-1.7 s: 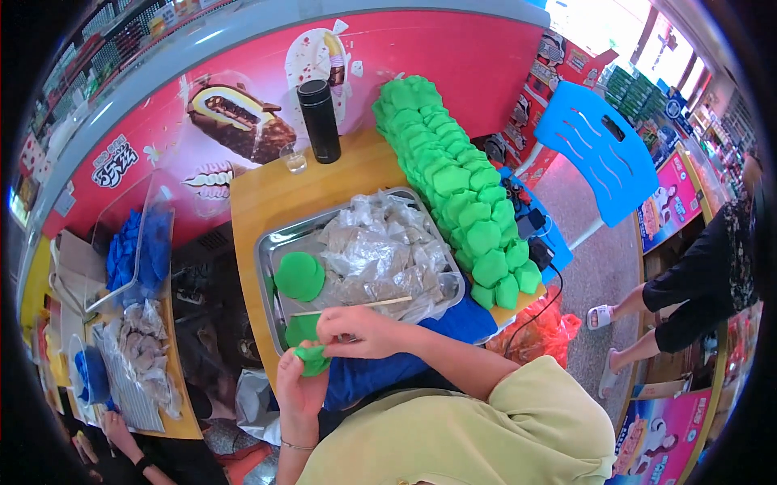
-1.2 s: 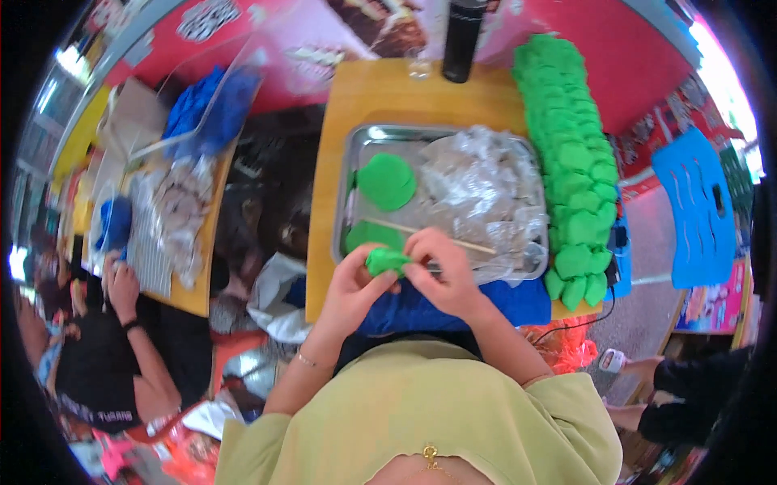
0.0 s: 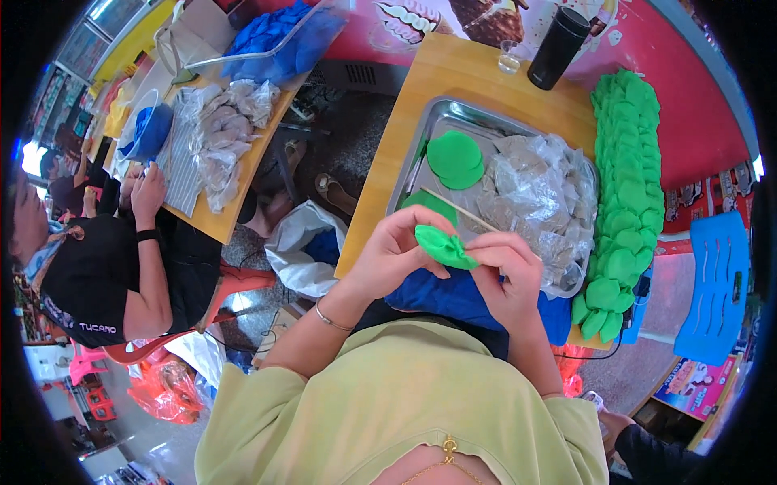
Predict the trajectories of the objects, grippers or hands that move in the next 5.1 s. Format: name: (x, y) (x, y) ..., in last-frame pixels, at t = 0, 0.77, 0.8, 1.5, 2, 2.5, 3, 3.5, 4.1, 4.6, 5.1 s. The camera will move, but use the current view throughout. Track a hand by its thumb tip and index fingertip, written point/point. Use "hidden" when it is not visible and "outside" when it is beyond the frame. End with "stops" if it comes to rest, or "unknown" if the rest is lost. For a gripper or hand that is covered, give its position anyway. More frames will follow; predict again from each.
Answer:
green fabric pouch: (444, 247) (431, 256) (432, 256) (437, 253) (435, 256) (432, 244) (420, 258) (403, 298) (393, 302) (403, 306) (409, 283)
left hand: (442, 231)/(449, 219) (429, 254)/(432, 240) (428, 254)/(431, 242) (422, 243)/(430, 237) (425, 241)/(431, 236) (419, 224)/(421, 219) (411, 234)/(415, 234) (394, 272)/(399, 271) (375, 276)/(383, 276) (395, 280)/(397, 283) (393, 265)/(396, 261)
right hand: (466, 262)/(472, 256) (456, 269)/(449, 258) (457, 266)/(452, 251) (457, 248)/(462, 236) (454, 251)/(463, 246) (454, 249)/(457, 221) (445, 262)/(452, 245) (431, 298)/(439, 291) (428, 318)/(432, 311) (427, 322)/(428, 322) (472, 286)/(467, 283)

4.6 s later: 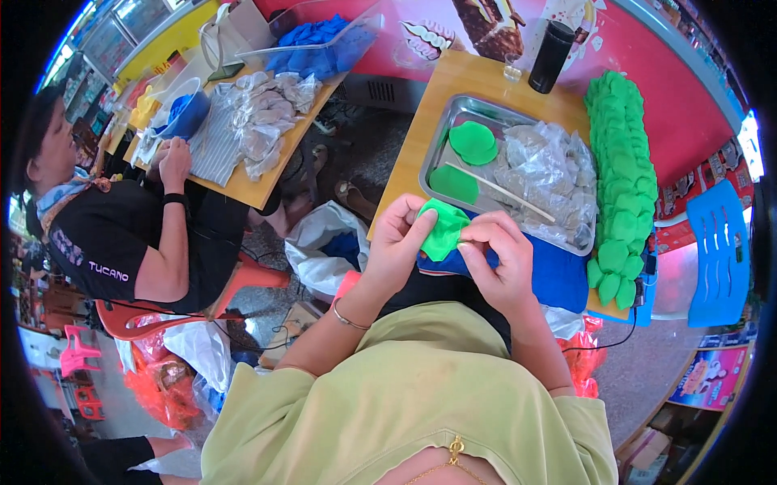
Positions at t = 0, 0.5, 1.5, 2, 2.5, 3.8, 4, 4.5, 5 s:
green fabric pouch: (443, 229) (444, 220) (489, 199) (457, 166) (460, 175) (459, 183) (455, 174) (451, 183) (436, 193)
wooden stick: (500, 190) (500, 190) (500, 190) (497, 190) (493, 183) (486, 216) (486, 207) (478, 217) (476, 214)
left hand: (434, 208)/(436, 213) (431, 202)/(432, 200) (484, 191)/(482, 187) (434, 153)/(441, 146) (439, 169)/(448, 162) (445, 177)/(452, 166) (439, 172)/(446, 164) (436, 170)/(447, 159) (435, 171)/(448, 152)
right hand: (466, 241)/(468, 237) (499, 226)/(494, 223) (504, 207)/(511, 204) (503, 192)/(507, 181) (507, 189)/(509, 183) (499, 227)/(494, 209) (494, 230)/(485, 218) (489, 226)/(485, 210) (491, 227)/(486, 208)

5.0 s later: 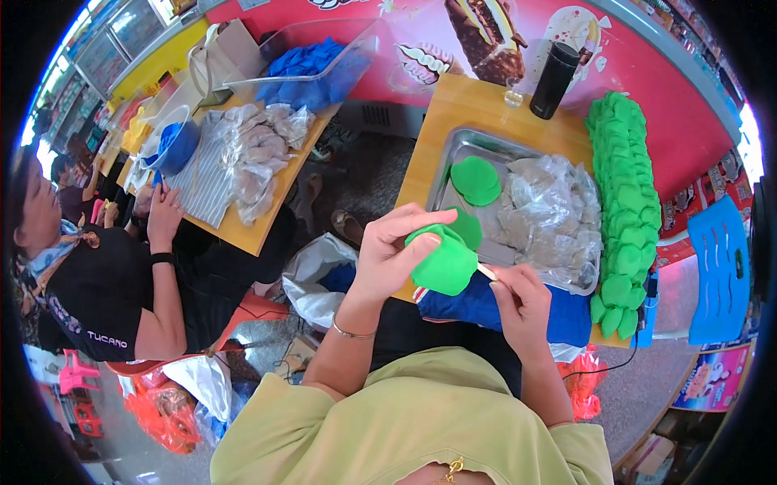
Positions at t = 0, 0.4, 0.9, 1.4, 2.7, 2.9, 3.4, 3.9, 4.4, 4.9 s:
green fabric pouch: (443, 259) (443, 253) (427, 254) (418, 253) (473, 236) (479, 251) (466, 255) (470, 255) (469, 238) (458, 240)
wooden stick: (482, 268) (477, 267) (462, 263) (460, 255) (487, 272) (490, 280) (485, 274) (490, 282) (497, 263) (487, 265)
left hand: (442, 236)/(455, 214) (432, 227)/(443, 210) (423, 229)/(434, 215) (418, 223)/(429, 213) (457, 229)/(463, 236) (473, 241)/(479, 245) (462, 255)/(469, 249) (463, 250)/(470, 255) (449, 239)/(461, 239) (440, 234)/(453, 232)
right hand: (497, 282)/(493, 264) (484, 295)/(479, 277) (486, 287)/(481, 270) (489, 282)/(485, 266) (506, 279)/(502, 269) (508, 280)/(503, 271) (500, 284)/(496, 272) (497, 292)/(490, 280) (501, 285)/(499, 268) (497, 282)/(491, 268)

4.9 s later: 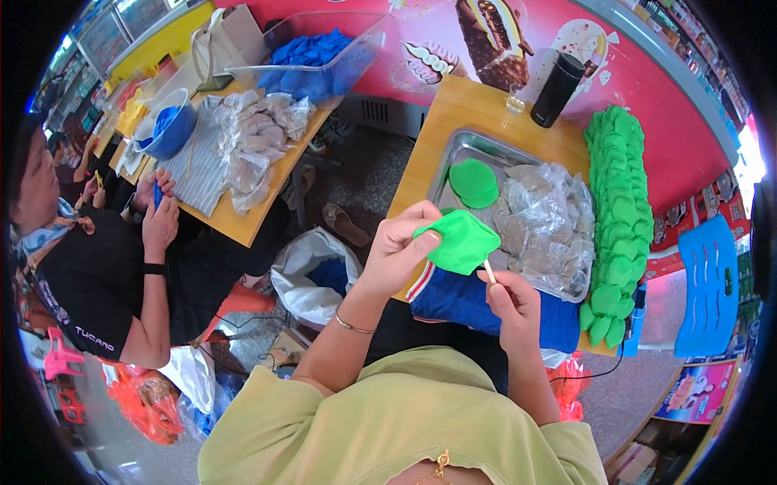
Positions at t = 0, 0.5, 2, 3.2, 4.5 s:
green fabric pouch: (460, 241) (444, 252) (400, 191) (410, 195) (380, 196)
wooden stick: (488, 268) (477, 269) (497, 218) (507, 255) (507, 255)
left hand: (442, 235)/(455, 233) (439, 234)/(451, 228) (372, 173)/(392, 167) (385, 175)/(405, 168) (368, 178)/(390, 188)
right hand: (493, 285)/(487, 271) (491, 283)/(488, 269) (524, 240)/(520, 226) (467, 339)/(472, 338) (518, 294)/(522, 289)

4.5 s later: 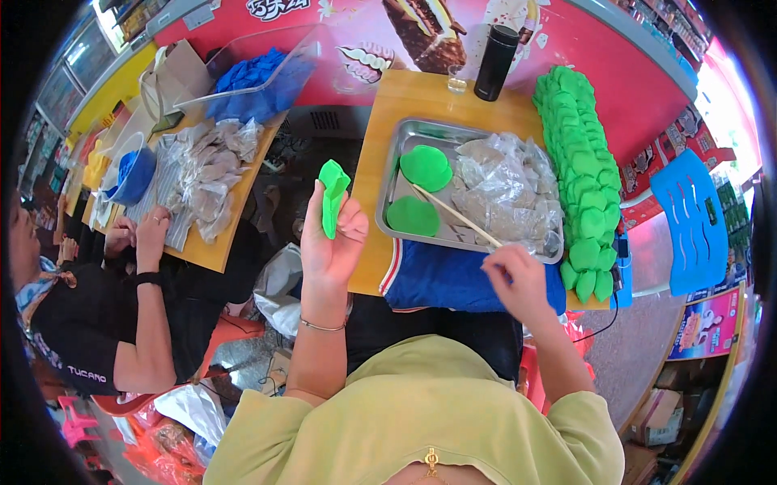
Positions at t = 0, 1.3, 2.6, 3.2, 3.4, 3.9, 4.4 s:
green fabric pouch: (331, 196) (456, 223) (439, 213) stops
small clear bag of beige filling: hidden hidden (500, 225) (458, 221) (450, 221) (459, 223) (464, 241)
left hand: (315, 181)/(337, 187) (451, 202)/(457, 192) (501, 216)/(497, 218) (443, 194)/(450, 187) (431, 195)/(437, 188) (434, 195)/(444, 197) (448, 224)/(449, 211)
right hand: (491, 266)/(493, 260) (572, 166)/(566, 161) (513, 209)/(507, 204) (489, 207)/(463, 203) (483, 212)/(463, 208) (492, 216)/(476, 212) (491, 223)/(485, 214)

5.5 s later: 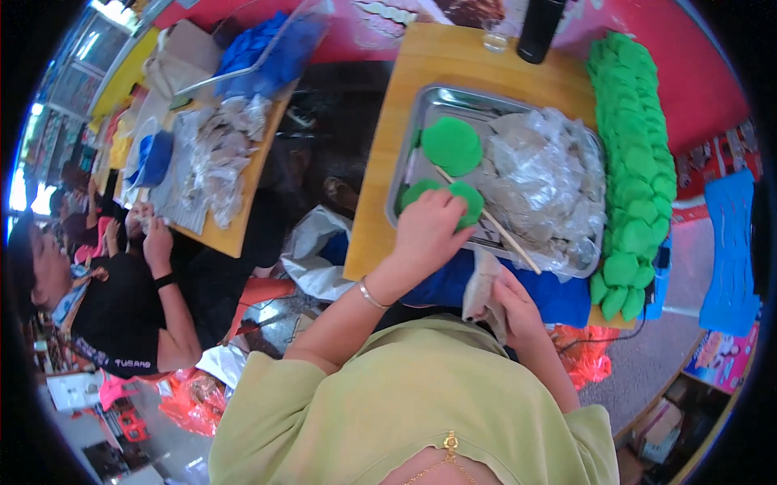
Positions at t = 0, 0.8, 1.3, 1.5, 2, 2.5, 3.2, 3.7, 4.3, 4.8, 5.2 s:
green fabric pouch: (465, 204) (459, 208) (466, 223) (465, 227) (478, 230) (482, 231) (480, 231) (475, 233) (463, 243) (456, 227) (463, 238)
small clear bag of beige filling: (484, 291) (469, 270) (481, 267) (483, 270) (483, 273) (478, 270) (492, 265) (485, 275) (474, 278) (472, 265) (475, 266)
left hand: (472, 226)/(463, 210) (455, 224)/(454, 218) (469, 247)/(469, 240) (473, 251)/(472, 243) (471, 244)/(469, 241) (472, 253)/(476, 244) (475, 256)/(474, 251) (475, 257)/(471, 249) (471, 267)/(472, 251) (457, 245)/(452, 243) (455, 250)/(456, 252)
right hand: (495, 278)/(477, 269) (474, 266)/(468, 258) (483, 252)/(484, 247) (484, 256)/(483, 243) (483, 259)/(488, 256) (477, 258)/(483, 250) (489, 249)/(499, 241) (486, 257)/(491, 245) (481, 256)/(487, 243) (473, 273)/(473, 234) (475, 269)/(481, 240)

